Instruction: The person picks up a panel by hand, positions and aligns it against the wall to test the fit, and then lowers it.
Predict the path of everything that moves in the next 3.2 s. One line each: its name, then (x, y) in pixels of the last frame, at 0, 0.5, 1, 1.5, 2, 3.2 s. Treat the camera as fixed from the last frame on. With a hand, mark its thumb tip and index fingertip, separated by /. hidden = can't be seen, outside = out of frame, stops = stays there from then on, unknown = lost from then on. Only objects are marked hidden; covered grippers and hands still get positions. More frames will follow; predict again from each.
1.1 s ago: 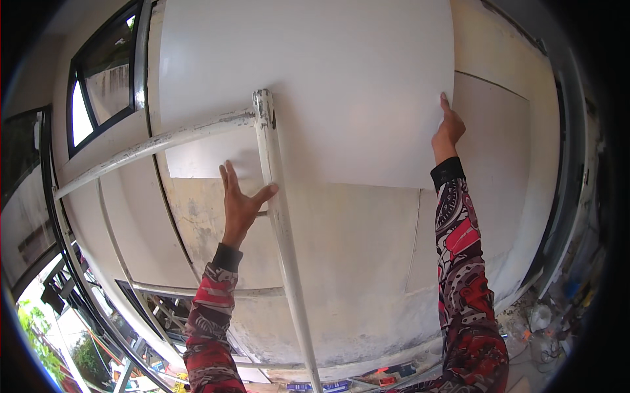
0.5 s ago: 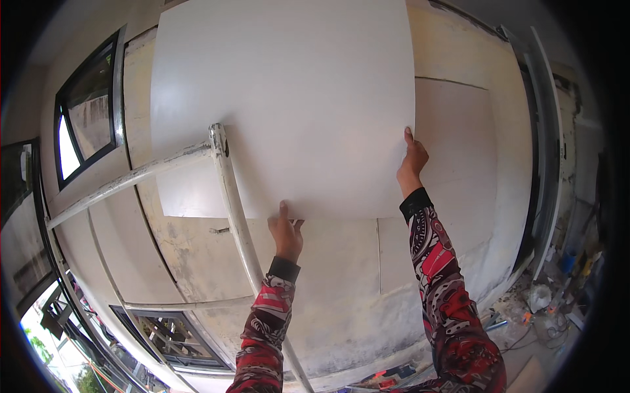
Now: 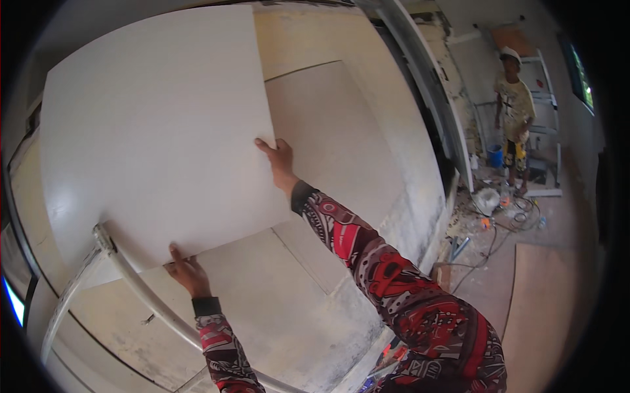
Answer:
large white panel: (153, 138) (188, 104) (261, 122) (373, 187) (475, 227) (476, 291)
left hand: (171, 246)/(167, 246) (162, 210)/(162, 213) (164, 209)/(169, 201) (253, 271)/(234, 239) (255, 350)/(274, 278) (463, 293)/(452, 295)
right hand: (254, 139)/(264, 148) (271, 136)/(285, 151) (356, 176)/(360, 192) (463, 293)/(446, 288) (527, 328)/(515, 324) (526, 179)/(520, 163)

